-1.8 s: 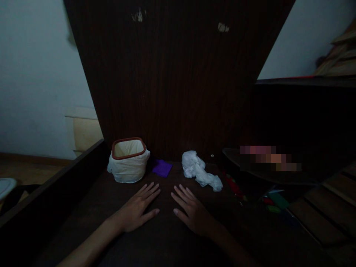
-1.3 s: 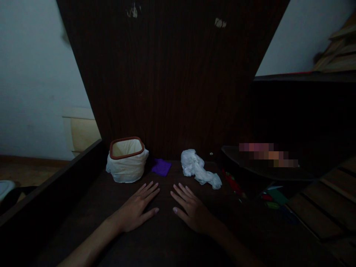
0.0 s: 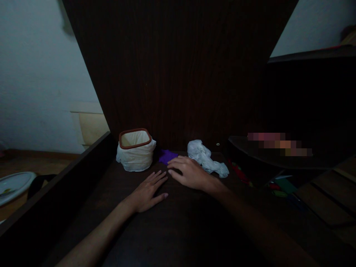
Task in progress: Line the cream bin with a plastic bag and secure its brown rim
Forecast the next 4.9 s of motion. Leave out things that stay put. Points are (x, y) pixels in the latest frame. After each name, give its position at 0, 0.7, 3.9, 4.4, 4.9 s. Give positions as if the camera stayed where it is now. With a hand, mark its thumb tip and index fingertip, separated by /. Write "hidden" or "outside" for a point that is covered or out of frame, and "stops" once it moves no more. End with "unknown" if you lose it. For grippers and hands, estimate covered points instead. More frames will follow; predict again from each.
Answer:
cream plastic bin: (136, 151) (136, 151) hidden hidden (167, 191)
brown bin rim: (135, 139) (134, 138) (217, 193) (214, 198) (220, 201)
white plastic bag: (136, 154) (136, 154) hidden hidden (173, 204)
left hand: (168, 196)/(169, 178) (152, 175)/(155, 166) unknown
right hand: (170, 171)/(166, 171) (143, 147)/(139, 144) (233, 209)/(228, 208) (230, 212)/(225, 210) (229, 214)/(220, 212)

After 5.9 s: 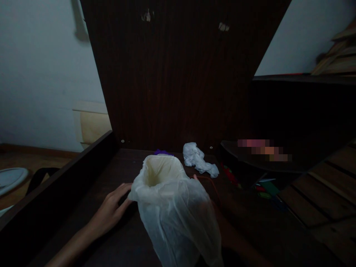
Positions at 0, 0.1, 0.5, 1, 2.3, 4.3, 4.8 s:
white plastic bag: (174, 206) (174, 206) (170, 190) (167, 175) (152, 152) (211, 204) (219, 199)
left hand: (135, 196)/(141, 189) (132, 191)/(137, 190) (130, 168)/(125, 148) (150, 160)/(160, 142) (157, 149)/(140, 163) (213, 223)/(227, 204) (165, 195)/(167, 178)

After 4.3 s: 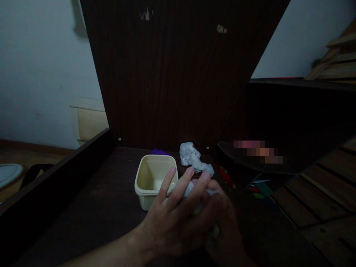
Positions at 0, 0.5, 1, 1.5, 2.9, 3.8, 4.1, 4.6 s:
brown bin rim: (193, 200) (193, 200) (197, 184) (162, 164) (158, 175) stops
white plastic bag: (201, 202) (212, 198) (213, 201) (187, 190) hidden (140, 149) (140, 148) (136, 148)
left hand: (202, 220)/(216, 201) (158, 193)/(160, 176) (152, 188)/(149, 165) (154, 194)/(139, 159) unknown

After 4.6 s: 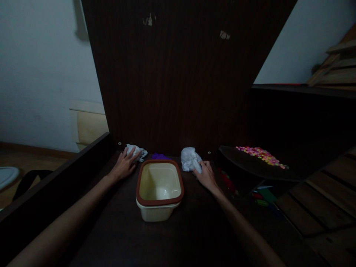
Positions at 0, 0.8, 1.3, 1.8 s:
brown bin rim: (160, 182) (170, 194) (173, 199) (124, 168)
left hand: (136, 164)/(140, 152) (162, 225)/(168, 199) (157, 239)/(158, 203) (122, 193)/(114, 187)
right hand: (194, 170)/(195, 166) (197, 165)/(199, 160) (191, 159)/(193, 155) (194, 159)/(194, 159)

